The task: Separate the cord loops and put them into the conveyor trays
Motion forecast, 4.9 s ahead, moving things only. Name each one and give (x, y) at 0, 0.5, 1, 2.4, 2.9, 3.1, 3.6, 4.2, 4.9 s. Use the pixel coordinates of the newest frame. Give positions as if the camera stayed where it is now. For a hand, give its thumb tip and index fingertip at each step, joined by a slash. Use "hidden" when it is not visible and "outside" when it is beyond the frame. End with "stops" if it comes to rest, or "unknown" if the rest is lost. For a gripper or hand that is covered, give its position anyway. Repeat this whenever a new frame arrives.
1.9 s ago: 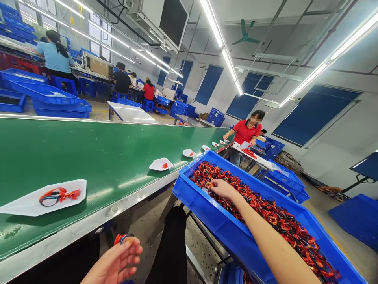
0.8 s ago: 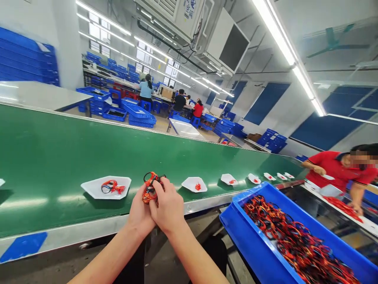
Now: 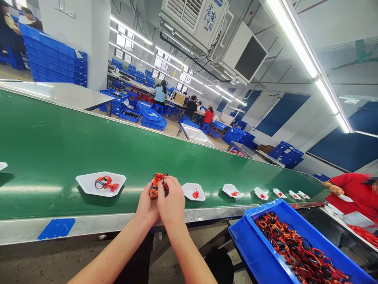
bunch of red-black cord loops: (158, 186) (155, 189) (146, 193) (163, 209) (168, 211) (165, 211) (165, 212) (163, 212) (168, 223)
red-black cord loop: hidden (184, 185) (188, 199) (136, 189) stops
red-black cord loop: hidden hidden hidden (171, 196) (181, 193) (194, 194) (194, 201) (186, 188) (147, 188)
left hand: (158, 183)/(160, 180) (152, 182)/(158, 179) (142, 186)/(150, 181) (162, 199)/(166, 196) (167, 201)/(170, 202) (165, 201)/(169, 200) (165, 203)/(169, 201) (164, 202)/(167, 201) (167, 206)/(172, 202)
right hand: (162, 184)/(159, 184) (181, 184)/(180, 185) (185, 201)/(185, 202) (177, 191)/(172, 192) (187, 191)/(184, 190) (193, 193)/(191, 192) (195, 200)/(192, 199) (188, 193)/(186, 188) (195, 198)/(190, 202)

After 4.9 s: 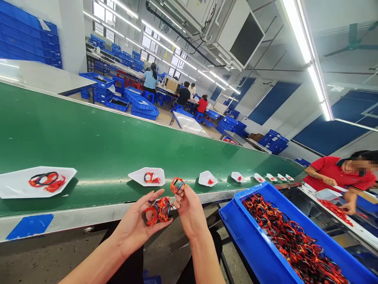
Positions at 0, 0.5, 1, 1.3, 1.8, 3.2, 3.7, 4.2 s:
bunch of red-black cord loops: (157, 211) (158, 210) (158, 210) (163, 212) (166, 217) (163, 214) (160, 215) (160, 216)
red-black cord loop: (177, 186) (192, 192) (200, 177) stops
red-black cord loop: hidden hidden hidden hidden (199, 198) (209, 177) (205, 176) (205, 176)
left hand: (156, 196)/(161, 191) (156, 197)/(160, 192) (157, 196)/(162, 191) (163, 198)/(167, 195) stops
right hand: (184, 186)/(179, 190) (195, 193)/(191, 196) (193, 185)/(192, 182) (173, 201)/(169, 200) (198, 195)/(194, 199) (208, 175)/(203, 178) (177, 210)/(176, 210) (176, 218)/(173, 218)

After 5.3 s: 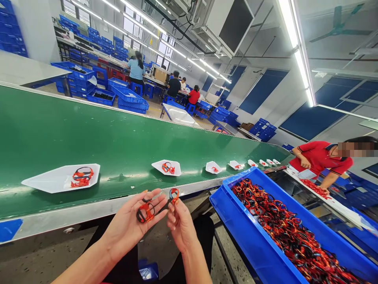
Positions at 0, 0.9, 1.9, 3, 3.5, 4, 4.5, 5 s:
bunch of red-black cord loops: (145, 211) (147, 206) (152, 200) (148, 197) (153, 198) (160, 207) (169, 207) (169, 206)
red-black cord loop: (174, 196) (201, 168) stops
red-black cord loop: hidden hidden (167, 206) (200, 169) (206, 170) (198, 169) stops
left hand: (149, 194)/(158, 190) (146, 191)/(156, 188) (162, 206)/(161, 200) (157, 199)/(163, 198) (160, 200)/(167, 203) (156, 196)/(162, 221) (159, 200)/(169, 215) (162, 204)/(170, 200)
right hand: (176, 200)/(171, 201) (148, 220)/(147, 218) (175, 203)/(167, 209) (199, 171)/(200, 169) (201, 170)/(207, 164) (167, 203)/(158, 197) (169, 213)/(168, 199) (168, 215)/(172, 198)

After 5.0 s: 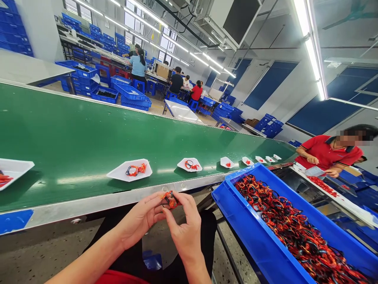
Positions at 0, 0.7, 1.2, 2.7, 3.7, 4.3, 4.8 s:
bunch of red-black cord loops: (170, 200) (176, 199) (176, 203) (176, 213) (167, 200) hidden hidden
bunch of red-black cord loops: hidden hidden hidden hidden (253, 195) (173, 198) (154, 205)
left hand: (163, 198)/(172, 194) (167, 203)/(175, 199) (171, 208)/(172, 195) (178, 217)/(174, 235) (169, 201)/(163, 211) (171, 194)/(180, 191) (159, 195)/(163, 193)
right hand: (169, 209)/(173, 193) (178, 201)/(181, 189) (184, 199)/(177, 199) (182, 211)/(183, 199) (246, 190)/(248, 192) (176, 215)/(177, 207) (157, 225)/(150, 216)

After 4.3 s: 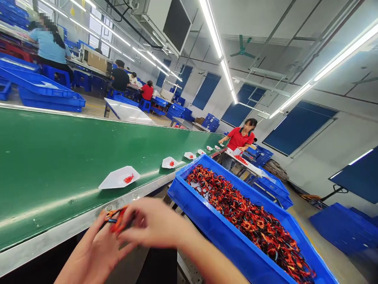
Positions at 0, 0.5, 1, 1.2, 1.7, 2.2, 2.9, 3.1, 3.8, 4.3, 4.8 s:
bunch of red-black cord loops: (118, 219) (92, 238) (98, 236) (102, 231) (99, 234) (95, 238) (78, 238) (71, 242) outside (28, 260) (42, 258)
red-black cord loop: hidden hidden hidden (118, 233) (121, 233) (99, 242) (90, 249) (79, 255) hidden hidden hidden
left hand: (116, 214)/(130, 206) (100, 222)/(106, 217) (106, 231)/(108, 222) (112, 229)/(114, 225) (117, 230)/(116, 227) (110, 228)/(113, 235) (103, 235)/(100, 242) (100, 236)/(99, 242) outside (8, 242)/(68, 222) (50, 237)/(65, 231)
right hand: (120, 236)/(123, 227) (99, 260)/(85, 255) (106, 248)/(101, 245) (129, 223)/(121, 238) (133, 220)/(125, 234) (127, 224)/(117, 238) (120, 224)/(110, 232) (114, 226)/(106, 231) (56, 273)/(48, 274) (43, 279)/(39, 259) (63, 276)/(64, 247)

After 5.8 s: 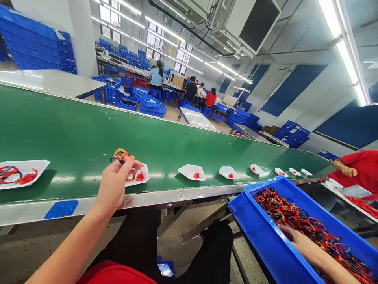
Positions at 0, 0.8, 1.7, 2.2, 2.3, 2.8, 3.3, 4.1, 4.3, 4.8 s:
bunch of red-black cord loops: (121, 156) (179, 200) (152, 197) (138, 197) (127, 199) (107, 201) (114, 207) (132, 212) (131, 212) (123, 209)
red-black cord loop: (131, 174) (41, 176) (41, 176) (41, 176) (41, 176) (41, 176) (41, 176) (41, 176) hidden hidden
red-black cord loop: hidden hidden (170, 187) (161, 188) (156, 187) (134, 181) (72, 171) stops
red-black cord loop: hidden hidden hidden hidden hidden hidden hidden (168, 184) (167, 190) (154, 175)
left hand: (134, 158)/(137, 163) (177, 187)/(185, 184) (152, 185)/(161, 181) (136, 185)/(146, 182) (129, 184)/(139, 181) (107, 184)/(117, 184) (120, 188)/(128, 190) (140, 193)/(149, 193) (139, 192)/(145, 195) (127, 188)/(135, 193)
right hand: (273, 229)/(273, 230) (182, 208)/(180, 194) (178, 189)/(176, 184) (172, 188)/(172, 183) (168, 187)/(168, 183) (148, 182)/(149, 178) (128, 194)/(122, 186) (164, 183)/(162, 181) (163, 187)/(161, 184) (158, 170)/(156, 169)

